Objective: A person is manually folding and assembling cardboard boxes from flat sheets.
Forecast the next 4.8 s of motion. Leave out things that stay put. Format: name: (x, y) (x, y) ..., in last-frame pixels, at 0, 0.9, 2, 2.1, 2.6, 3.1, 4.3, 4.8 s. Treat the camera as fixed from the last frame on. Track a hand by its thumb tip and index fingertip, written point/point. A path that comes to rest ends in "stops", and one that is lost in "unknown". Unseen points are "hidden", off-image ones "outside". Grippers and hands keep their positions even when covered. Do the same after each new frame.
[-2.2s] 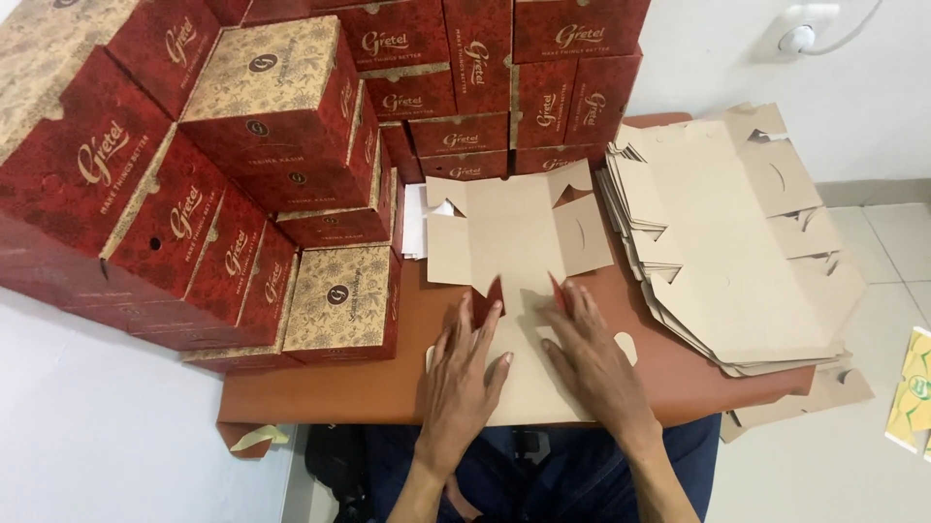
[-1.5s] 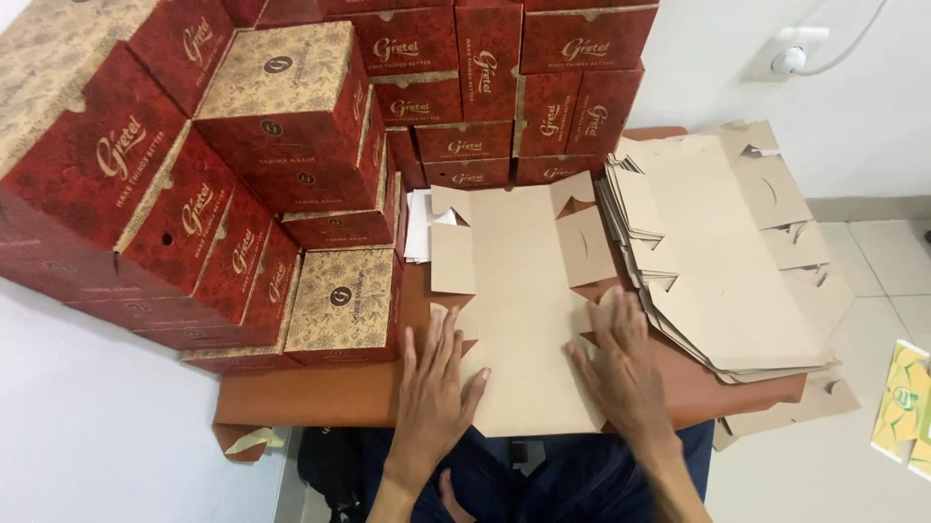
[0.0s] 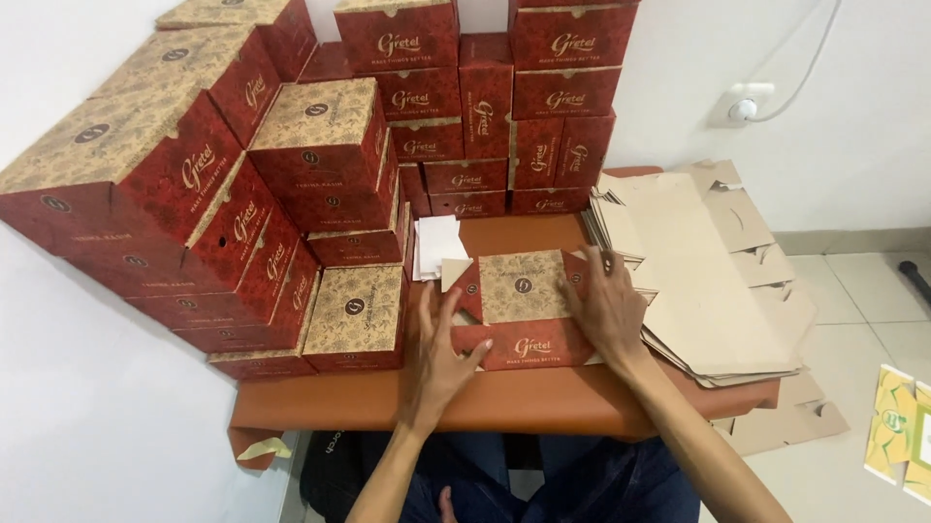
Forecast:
red and tan cardboard box blank: (524, 308) (520, 300) (523, 299) (523, 300) (526, 299) (532, 300) (519, 332) (525, 317)
left hand: (494, 344)/(463, 289) (500, 353)/(500, 316) (506, 347)/(479, 305) (507, 348)/(470, 303) (490, 330)/(453, 281) (480, 348)/(505, 332) (525, 403)/(512, 351) (510, 370)/(485, 324)
right hand: (561, 280)/(580, 244) (520, 341)/(532, 284) (538, 318)/(547, 270) (537, 321)/(546, 269) (557, 287)/(575, 249) (598, 358)/(556, 333) (514, 266)/(522, 261) (587, 281)/(582, 284)

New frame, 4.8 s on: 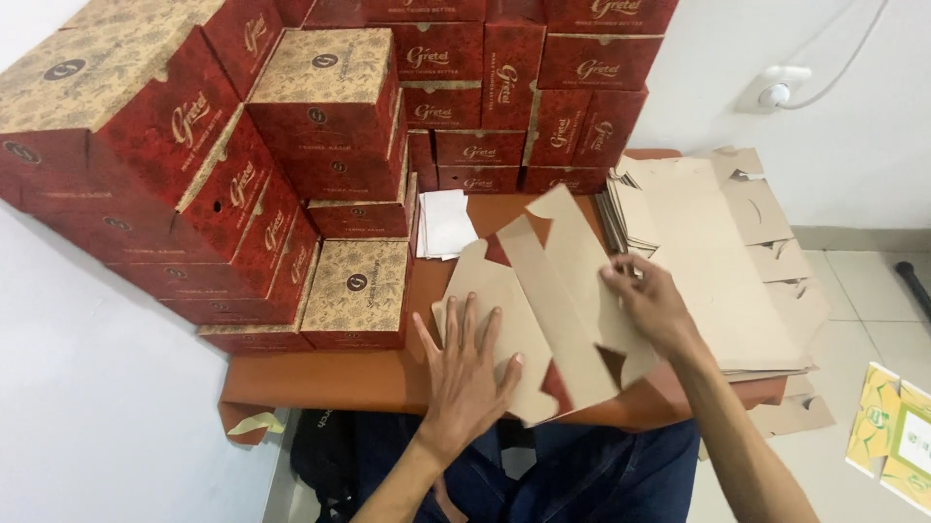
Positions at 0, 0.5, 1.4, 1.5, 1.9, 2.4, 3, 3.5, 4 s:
red and tan cardboard box blank: (544, 305) (578, 361) (558, 350) (550, 352) (550, 352) (534, 343) (527, 328) (538, 333) (532, 286)
white paper slip: (448, 221) (448, 221) (448, 221) (471, 217) (480, 227) (497, 208) (470, 325) (476, 305) (487, 283)
left hand: (520, 358)/(494, 308) (505, 344)/(470, 303) (484, 251)/(511, 225) (465, 246)/(494, 227) (485, 247)/(489, 218) (491, 213)/(494, 198) (465, 332)/(463, 322) (476, 309)/(472, 305) (491, 290)/(486, 279)
right hand: (606, 268)/(598, 271) (654, 371)/(640, 358) (562, 425)/(564, 417) (552, 451)/(545, 451) (578, 374)/(574, 342) (549, 332)/(538, 328) (554, 311)/(579, 267) (568, 306)/(589, 266) (572, 273)/(607, 225)

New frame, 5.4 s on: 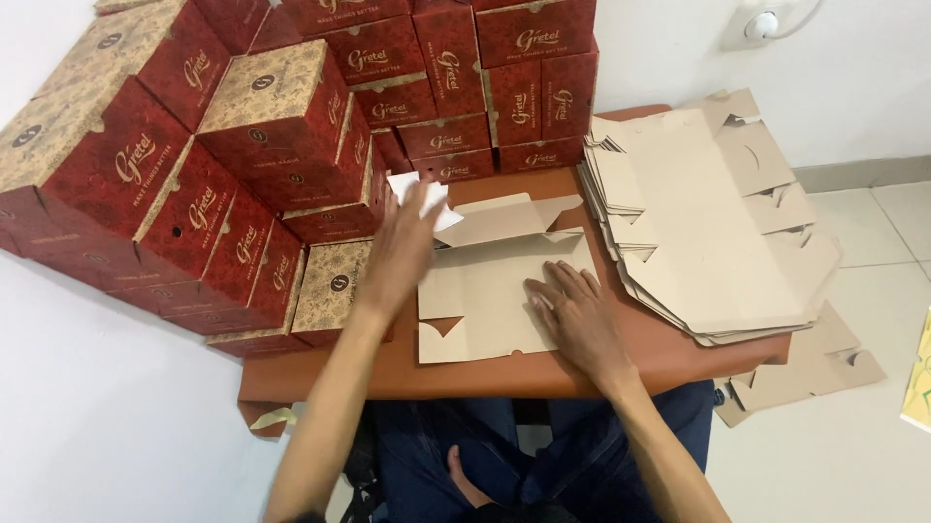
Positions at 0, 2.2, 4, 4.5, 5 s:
red and tan cardboard box blank: (502, 279) (508, 285) (508, 285) (508, 285) (516, 291)
white paper slip: (429, 203) (431, 224) stops

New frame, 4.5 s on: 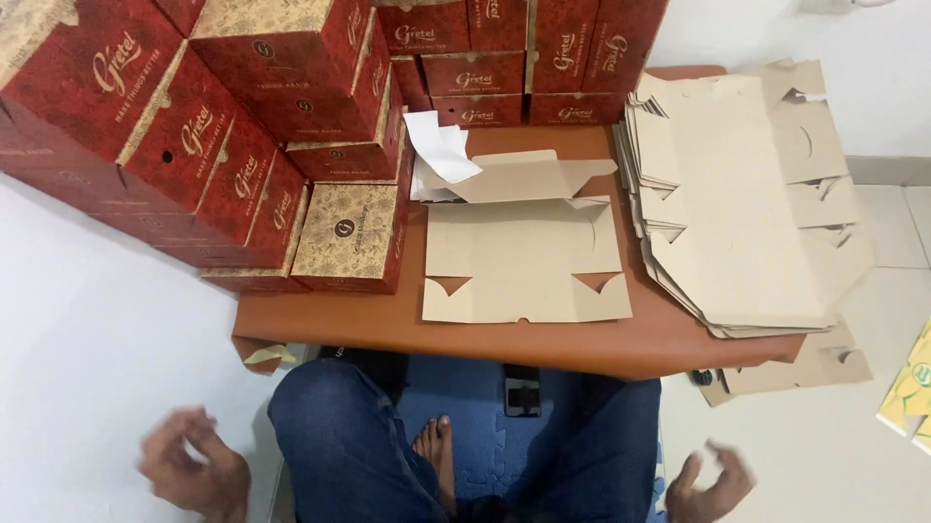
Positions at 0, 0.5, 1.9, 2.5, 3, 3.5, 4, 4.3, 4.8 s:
red and tan cardboard box blank: (521, 240) (526, 242) (523, 241) (518, 235) (519, 222) (510, 223) (519, 233) (524, 243) (525, 243)
left hand: (204, 415)/(197, 421) (457, 235)/(487, 200) (470, 315)/(483, 262) (468, 301)/(479, 261) (473, 250)/(484, 228) (482, 262)/(487, 232) (499, 289)/(483, 288) (482, 299)/(495, 254) (477, 317)/(502, 270)
right hand: (693, 454)/(708, 445) (559, 214)/(549, 200) (558, 249)/(547, 230) (555, 249)/(542, 231) (520, 248)/(521, 224) (506, 258)/(504, 212) (625, 212)/(607, 201) (557, 243)/(569, 242) (544, 232)/(542, 192)

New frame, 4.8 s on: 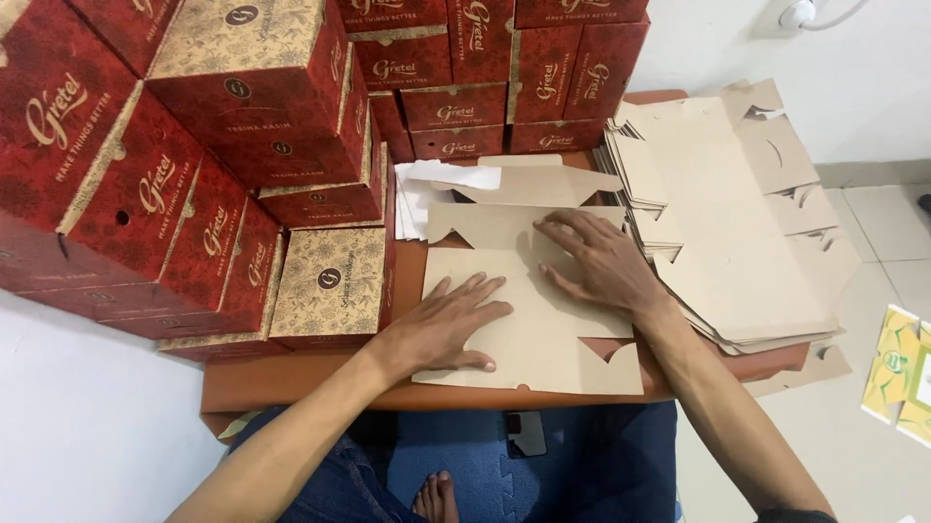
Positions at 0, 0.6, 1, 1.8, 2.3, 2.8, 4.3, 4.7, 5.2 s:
white paper slip: (454, 176) (454, 176) (454, 176) (454, 176) (454, 176) (454, 176) (415, 149) (368, 157) (347, 298)
left hand: (489, 369)/(508, 314) (498, 371)/(511, 310) (497, 372)/(511, 310) (446, 284)/(450, 256) (467, 272)/(483, 244) (502, 317)/(513, 294) (518, 349)/(524, 306) (523, 351)/(524, 313) (535, 375)/(526, 312)
right hand: (548, 270)/(541, 228) (592, 278)/(600, 251) (557, 286)/(566, 261) (536, 302)/(531, 273) (531, 306)/(532, 273) (535, 304)/(532, 271) (437, 174)/(433, 161) (401, 189)/(395, 181) (413, 233)/(421, 210)

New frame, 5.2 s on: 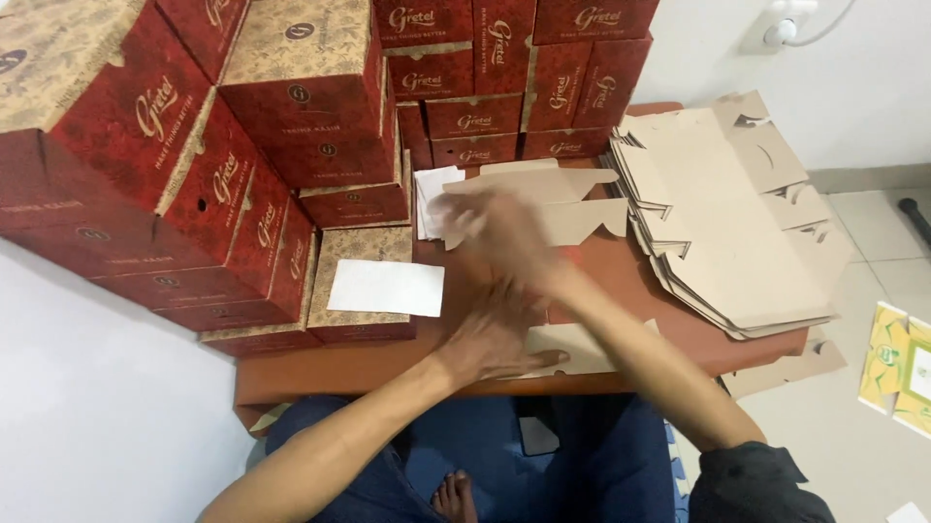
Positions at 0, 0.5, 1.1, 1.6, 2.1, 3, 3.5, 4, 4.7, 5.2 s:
red and tan cardboard box blank: (553, 261) (539, 274) (548, 259) (625, 250) (636, 269) (607, 247) (578, 226) (584, 217) (576, 222) (571, 235)
left hand: (562, 358)/(550, 302) (561, 353)/(548, 299) (557, 346)/(543, 298) (554, 330)/(542, 268) (536, 302)/(518, 264) (499, 300)/(516, 265) (509, 276)/(501, 270) (527, 278)/(519, 246) (526, 285)/(523, 267) (523, 288)/(521, 273)
right hand: (449, 226)/(454, 206) (586, 167)/(588, 156) (643, 201)/(622, 184) (742, 235)/(732, 215) (764, 295)/(745, 287) (602, 287)/(599, 277) (550, 268)/(543, 260) (546, 273)/(534, 260) (577, 240)/(562, 239) (651, 272)/(598, 255)

